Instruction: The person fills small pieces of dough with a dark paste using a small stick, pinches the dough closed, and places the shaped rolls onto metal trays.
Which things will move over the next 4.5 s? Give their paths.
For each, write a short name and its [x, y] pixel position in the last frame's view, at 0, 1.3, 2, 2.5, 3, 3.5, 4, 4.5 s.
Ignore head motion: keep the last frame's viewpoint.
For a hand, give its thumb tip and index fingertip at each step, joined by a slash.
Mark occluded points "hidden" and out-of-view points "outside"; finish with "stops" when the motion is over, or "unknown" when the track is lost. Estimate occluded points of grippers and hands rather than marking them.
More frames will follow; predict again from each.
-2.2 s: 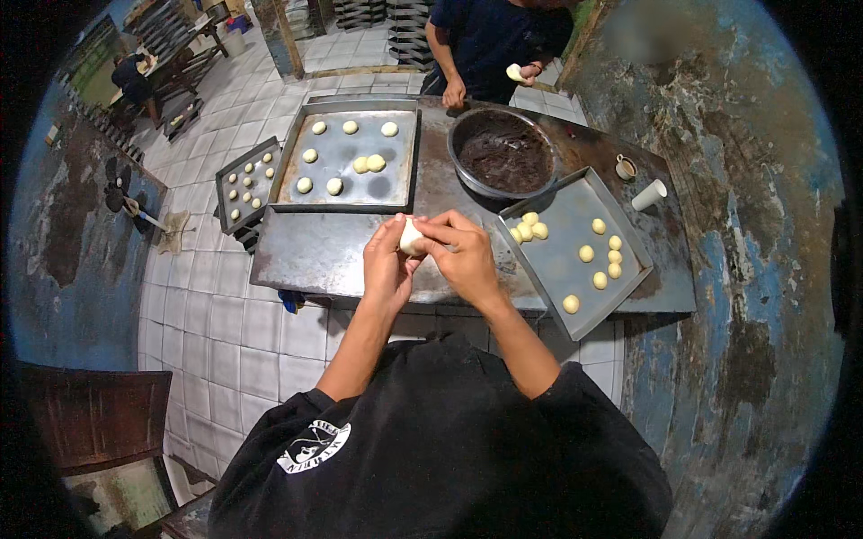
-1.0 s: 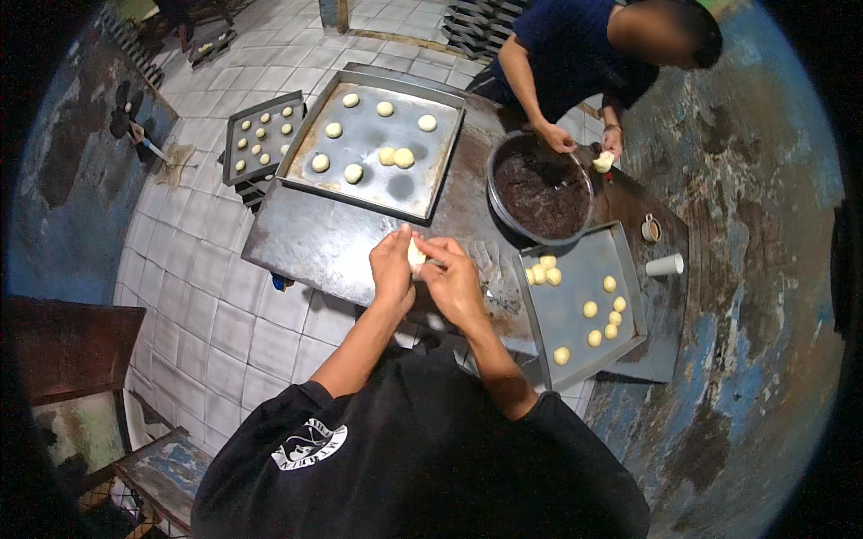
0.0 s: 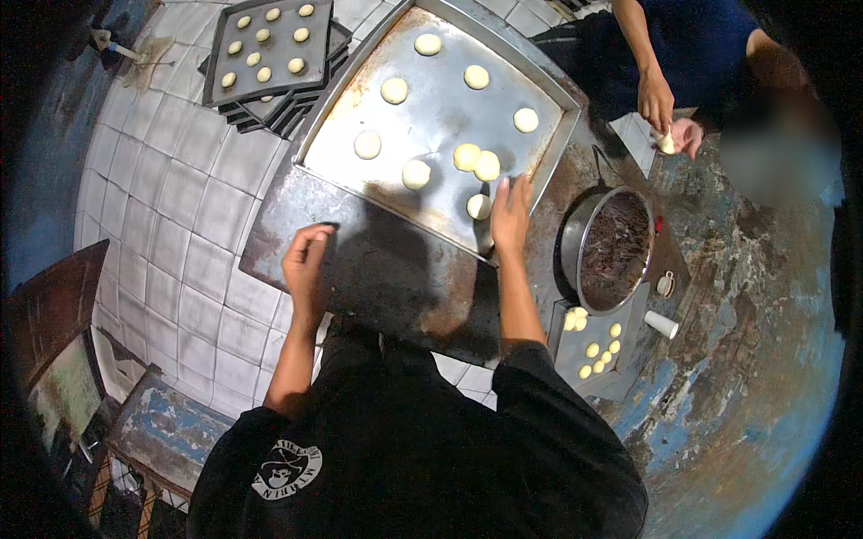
pale dough ball: [487, 166] [523, 334] [498, 330] [503, 302] [554, 309] [569, 348] [560, 360] [523, 408]
small metal spoon: hidden hidden [577, 323] [565, 257] [592, 306] [529, 357] hidden hidden
left hand: [323, 235]/[331, 234] [534, 338]/[537, 329] [496, 309]/[503, 312] [499, 282]/[506, 282] [557, 293]/[564, 294] [572, 334]/[580, 335] [543, 372]/[561, 348] [521, 416]/[537, 406]
right hand: [484, 189]/[502, 182] [542, 321]/[521, 317] [573, 333]/[577, 330] [567, 266]/[568, 265] [592, 320]/[594, 318] [533, 352]/[530, 354] [553, 380]/[577, 355] [533, 412]/[539, 402]

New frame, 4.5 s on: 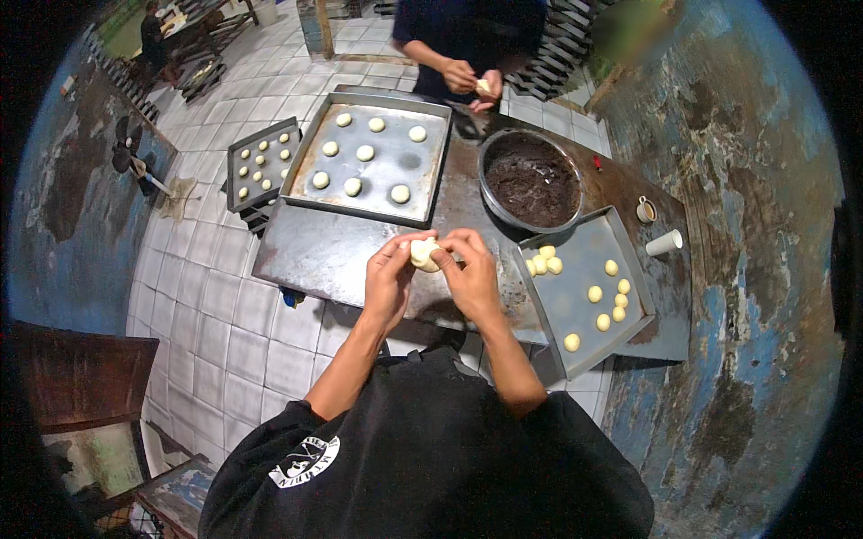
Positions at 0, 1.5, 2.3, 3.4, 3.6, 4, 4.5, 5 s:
pale dough ball: [425, 253] [442, 245] [407, 155] hidden hidden [411, 159] stops
left hand: [408, 242]/[425, 235] [432, 226]/[444, 225] [332, 191]/[333, 186] [255, 246]/[260, 247] [252, 250]/[256, 250] [280, 230]/[286, 231] [443, 233]/[446, 234] [524, 274]/[527, 270]
right hand: [436, 253]/[438, 244] [443, 240]/[448, 228] [407, 157]/[406, 142] [409, 141]/[438, 131] [410, 143]/[438, 134] [427, 228]/[430, 229] [532, 280]/[528, 272] [540, 282]/[539, 271]

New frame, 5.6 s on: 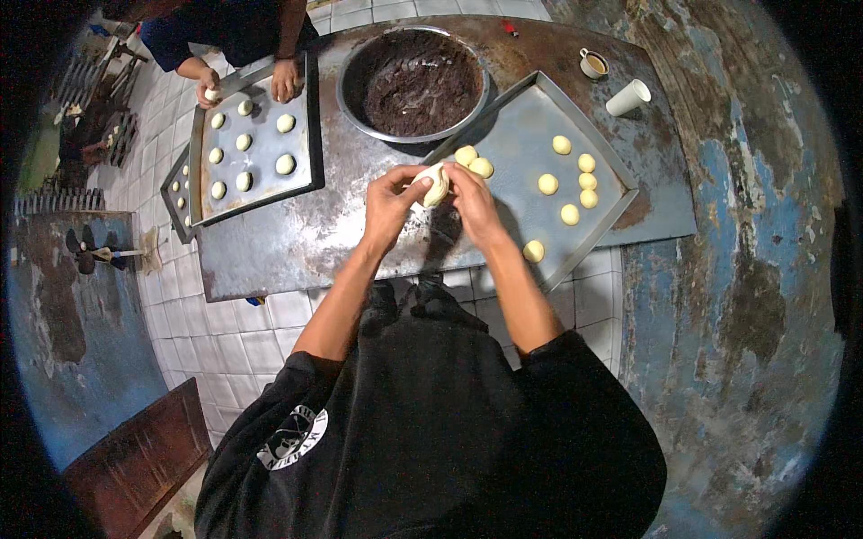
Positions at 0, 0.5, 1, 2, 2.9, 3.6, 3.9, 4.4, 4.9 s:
pale dough ball: [431, 186] [379, 226] [327, 213] [359, 188] [338, 224] [235, 250] [247, 228] [302, 209] [321, 210]
small metal spoon: hidden [413, 216] [415, 221] [421, 234] hidden hidden hidden hidden hidden
left hand: [428, 181]/[428, 175] [352, 210]/[373, 209] [311, 194]/[323, 197] [334, 171]/[350, 163] [325, 234]/[327, 208] [212, 241]/[224, 229] [233, 223]/[239, 211] [277, 200]/[292, 191] [303, 204]/[311, 192]
right hand: [439, 169]/[430, 179] [413, 217]/[425, 218] [414, 151]/[417, 148] [413, 231]/[418, 237] [339, 258]/[335, 202] [242, 243]/[240, 228] [243, 240]/[246, 224] [299, 211]/[301, 190] [319, 217]/[320, 203]

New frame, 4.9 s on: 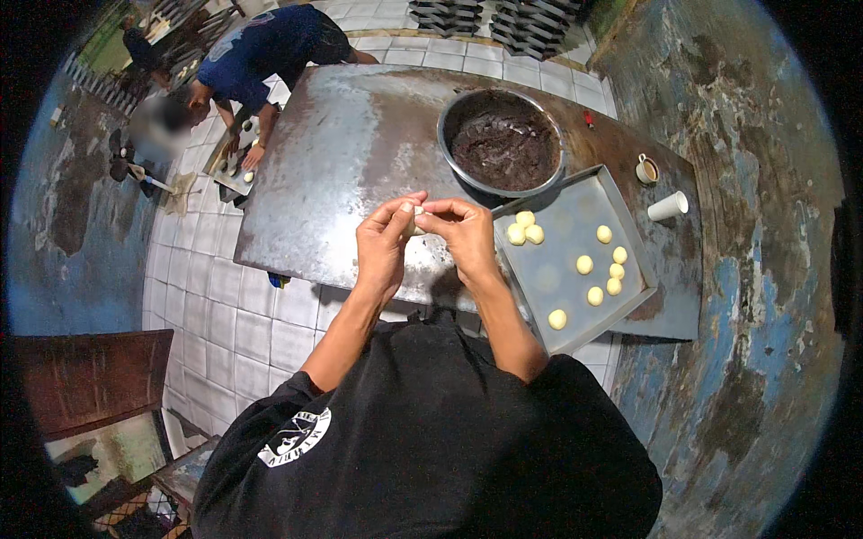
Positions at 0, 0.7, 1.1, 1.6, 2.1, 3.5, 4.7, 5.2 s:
pale dough ball: [417, 216] [433, 237] [442, 248] [435, 255] [427, 261] [626, 267] [548, 277] [548, 277]
pale dough ball: [584, 264] [584, 264] [584, 264] [584, 264] [584, 264] [584, 264] [583, 263] [523, 252]
left hand: [408, 204]/[416, 196] [440, 214]/[456, 213] [440, 222]/[448, 229] [485, 232]/[497, 229] [425, 243]/[432, 244] [327, 239]/[332, 238] [310, 322]/[311, 322] [511, 248]/[508, 241]
right hand: [415, 220]/[418, 209] [442, 228]/[444, 223] [447, 246]/[448, 233] [484, 245]/[484, 239] [431, 254]/[435, 246] [654, 270]/[636, 250] [580, 263]/[593, 261] [542, 245]/[528, 246]

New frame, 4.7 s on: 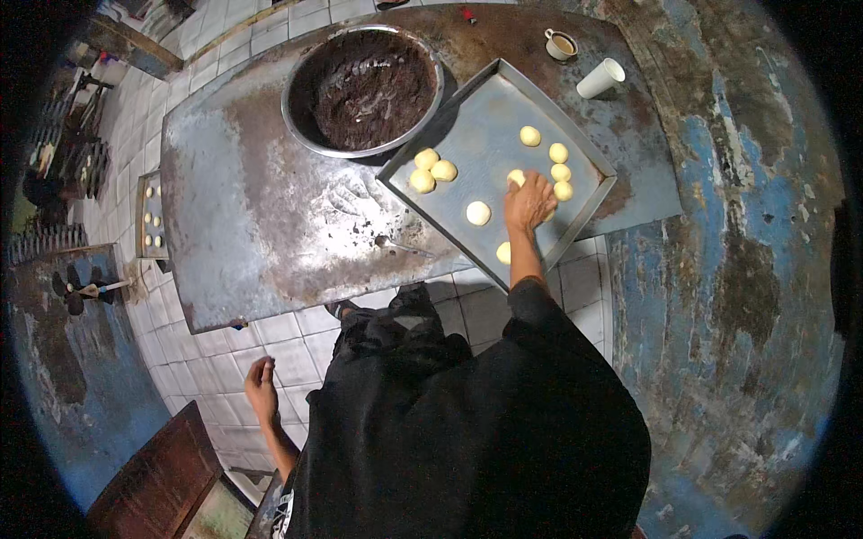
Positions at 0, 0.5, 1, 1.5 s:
pale dough ball: [516, 178] [412, 222] [355, 261] [299, 231]
left hand: [266, 363]/[269, 360] [400, 219]/[398, 208] [342, 251]/[357, 242] [293, 216]/[308, 219]
right hand: [513, 179]/[528, 171] [433, 201]/[418, 208] [365, 223]/[352, 243] [384, 224]/[388, 218]

